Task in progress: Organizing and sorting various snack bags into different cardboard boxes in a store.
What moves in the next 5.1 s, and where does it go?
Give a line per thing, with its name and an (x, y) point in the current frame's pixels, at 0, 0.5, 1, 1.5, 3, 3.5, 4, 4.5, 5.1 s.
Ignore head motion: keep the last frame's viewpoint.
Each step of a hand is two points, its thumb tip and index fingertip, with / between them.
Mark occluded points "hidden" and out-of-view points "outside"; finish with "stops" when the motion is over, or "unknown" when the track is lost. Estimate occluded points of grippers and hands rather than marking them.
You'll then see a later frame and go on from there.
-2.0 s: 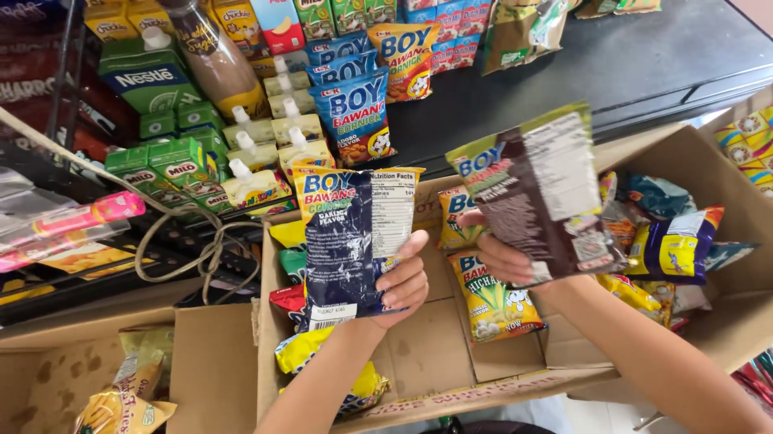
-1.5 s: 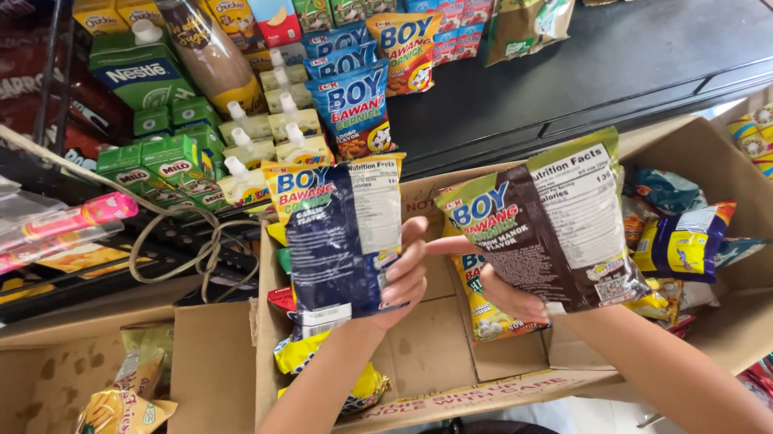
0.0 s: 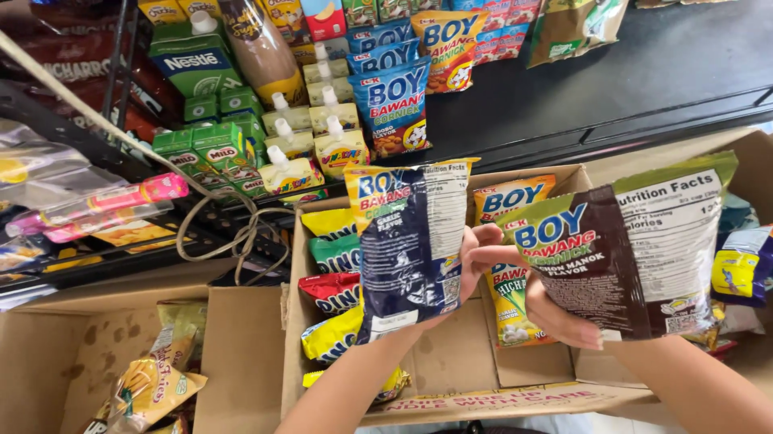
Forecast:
yellow and navy Boy Bawang garlic cornick bag: (408, 245) (402, 224) (406, 218) (408, 222) (410, 224) (389, 227) (437, 301) (458, 321) (458, 316)
green and brown Boy Bawang lechon manok bag: (628, 253) (558, 276) (536, 284) (535, 289) (532, 293) (560, 181) (642, 195) (628, 197) (619, 197)
left hand: (473, 251)/(469, 253) (449, 223)/(453, 237) (447, 237)/(458, 231) (453, 230)/(458, 235) (426, 267)/(460, 233) (443, 225)/(442, 231) (459, 295)/(500, 308) (491, 316)/(489, 355) (489, 313)/(498, 355)
right hand: (589, 259)/(474, 261) (537, 258)/(465, 302) (524, 235)/(486, 293) (523, 244)/(487, 305) (529, 222)/(486, 262) (588, 176)/(539, 182) (598, 204)/(580, 218) (586, 213)/(574, 227) (575, 205)/(568, 228)

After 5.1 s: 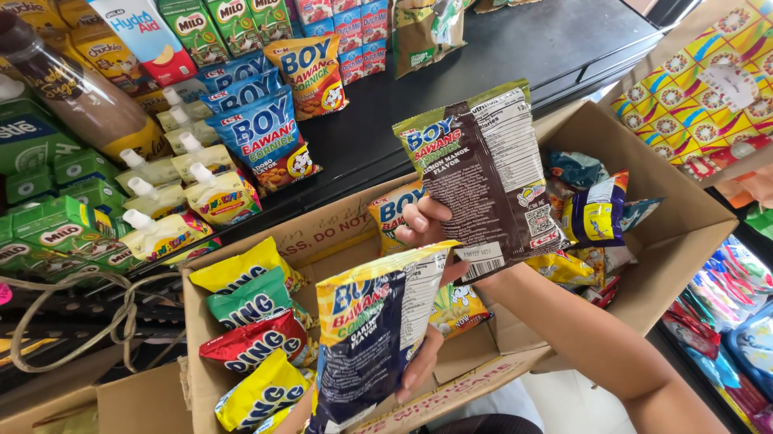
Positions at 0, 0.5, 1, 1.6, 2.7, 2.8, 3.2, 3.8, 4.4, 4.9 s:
yellow and navy Boy Bawang garlic cornick bag: (374, 332) (294, 216) (373, 71) (353, 73) (323, 70) stops
green and brown Boy Bawang lechon manok bag: (483, 181) (511, 140) (511, 151) (504, 163) (346, 102) (343, 105) (339, 109) (329, 98) (331, 120) (331, 120)
orange Boy Bawang Chichacorn bag: (396, 215) (396, 215) (396, 215) (396, 215) (396, 215) (396, 215) (396, 215) (396, 215) (408, 231) (273, 231)
orange Boy Bawang Chichacorn bag: (457, 306) (457, 306) (457, 306) (457, 306) (457, 306) (457, 306) (457, 306) (457, 306) (436, 304) (404, 258)
left hand: (399, 320)/(420, 357) (284, 229)/(315, 210) (352, 84)/(334, 70) (325, 66)/(331, 22) (349, 152)/(353, 137) (349, 157)/(355, 138) (332, 163)/(347, 145) (353, 169)/(363, 152) (411, 253)/(373, 233) (295, 261)/(269, 240)
right hand: (451, 197)/(451, 219) (490, 157)/(459, 155) (515, 162)/(461, 154) (491, 169)/(454, 162) (359, 129)/(355, 101) (356, 131)/(355, 103) (356, 137)/(362, 104) (398, 120)/(400, 99) (428, 312)/(445, 266) (418, 259)/(401, 224)

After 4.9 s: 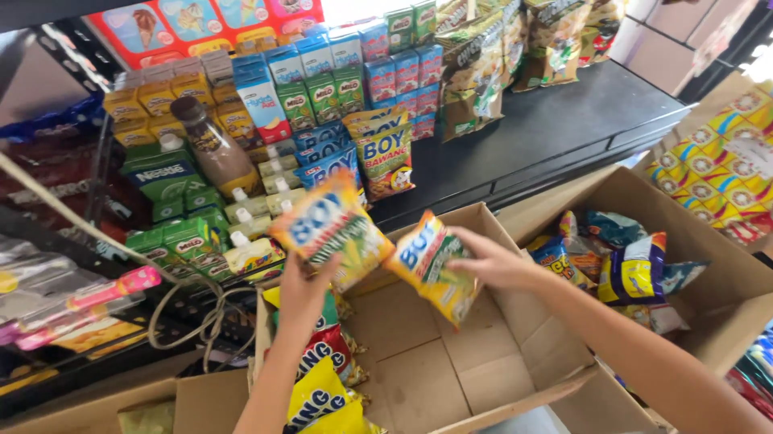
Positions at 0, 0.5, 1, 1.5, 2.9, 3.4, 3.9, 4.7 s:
orange Boy Bawang Chichacorn bag: (332, 231) (353, 241) (494, 298) (355, 214) (347, 231) (355, 231) (353, 231) (340, 253)
orange Boy Bawang Chichacorn bag: (435, 268) (451, 183) (472, 158) (483, 193) (482, 243) (477, 259) (478, 261) (495, 203)
left hand: (345, 262)/(325, 245) (352, 258)/(349, 241) (491, 295)/(491, 294) (337, 230)/(364, 209) (364, 219)/(391, 204) (367, 217)/(399, 207) (364, 219)/(398, 207) (374, 236)/(394, 229)
right hand: (447, 269)/(434, 241) (441, 185)/(424, 191) (461, 149)/(421, 149) (475, 179)/(433, 183) (457, 235)/(447, 275) (462, 244)/(464, 299) (459, 243)/(386, 287) (466, 197)/(439, 210)

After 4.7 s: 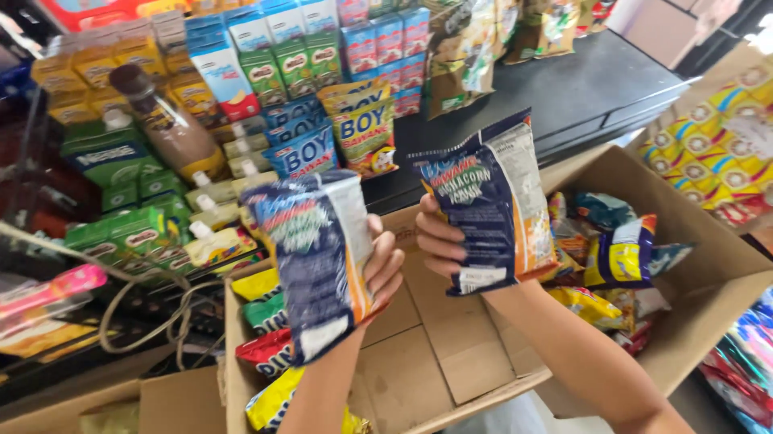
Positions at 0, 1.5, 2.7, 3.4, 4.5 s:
orange Boy Bawang Chichacorn bag: (316, 262) (448, 371) (334, 180) (337, 185) (321, 192)
orange Boy Bawang Chichacorn bag: (489, 205) (506, 190) (390, 143) (379, 167) (377, 168)
left hand: (354, 242)/(377, 233) (447, 370)/(480, 277) (331, 183)/(297, 171) (321, 191)/(331, 139) (363, 212)/(350, 208)
right hand: (457, 197)/(428, 213) (483, 184)/(463, 194) (407, 139)/(414, 119) (392, 190)/(395, 147) (383, 190)/(391, 192)

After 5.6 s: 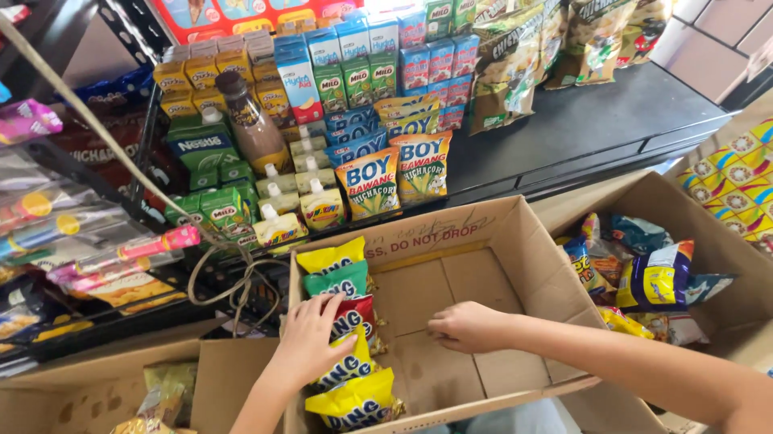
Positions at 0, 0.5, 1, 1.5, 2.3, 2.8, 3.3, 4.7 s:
yellow Ding Dong snack bag: (343, 364) (343, 364) (343, 364) (343, 364) (343, 364) (354, 357) (404, 273) (302, 249)
yellow Ding Dong snack bag: (354, 403) (354, 403) (354, 403) (354, 403) (354, 403) (384, 388) (491, 247) (451, 199)
left hand: (353, 340)/(340, 294) (394, 212)/(385, 201) (398, 199)/(384, 219) (395, 210)/(373, 225) (337, 354)/(336, 307) (359, 374)/(350, 333) (409, 280)/(396, 247) (261, 255)/(285, 235)
right hand: (441, 343)/(440, 337) (424, 177)/(426, 178) (425, 200)/(416, 195) (411, 201)/(416, 202) (405, 400)/(381, 366) (411, 396)/(389, 365) (496, 274)/(486, 254) (452, 201)/(421, 212)

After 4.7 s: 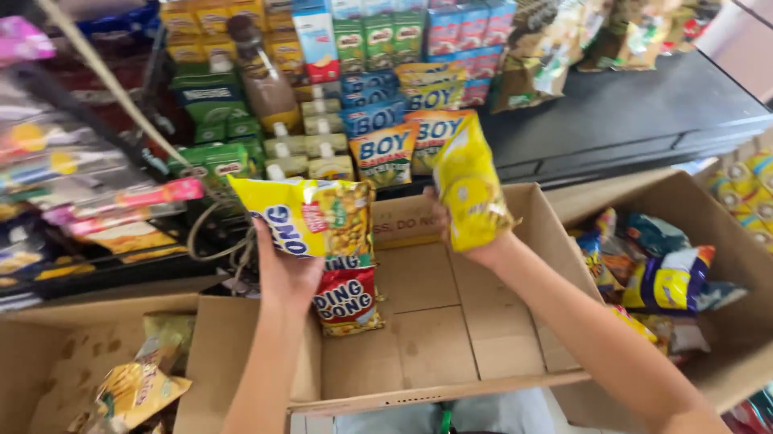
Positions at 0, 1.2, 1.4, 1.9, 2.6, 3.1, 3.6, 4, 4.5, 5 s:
yellow Ding Dong snack bag: (304, 217) (375, 260) (378, 264) (370, 256) (370, 210) (352, 195) (241, 214) (218, 195) (252, 187) (310, 165)
yellow Ding Dong snack bag: (469, 184) (493, 222) (495, 222) (498, 212) (507, 164) (531, 169) (544, 187) (532, 183) (358, 238) (444, 204)
left hand: (260, 219)/(288, 200) (382, 203)/(420, 213) (399, 203)/(418, 215) (380, 204)/(405, 207) (349, 200)/(378, 188) (332, 199)/(352, 186) (286, 203)/(313, 162) (216, 209)/(262, 169) (222, 211)/(264, 181) (276, 181)/(304, 158)
right hand: (469, 185)/(433, 193) (475, 216)/(447, 229) (471, 214)/(437, 229) (476, 212)/(446, 222) (537, 168)/(521, 156) (542, 167)/(503, 160) (527, 171)/(489, 171) (519, 169)/(468, 167) (366, 205)/(352, 221) (457, 182)/(439, 189)

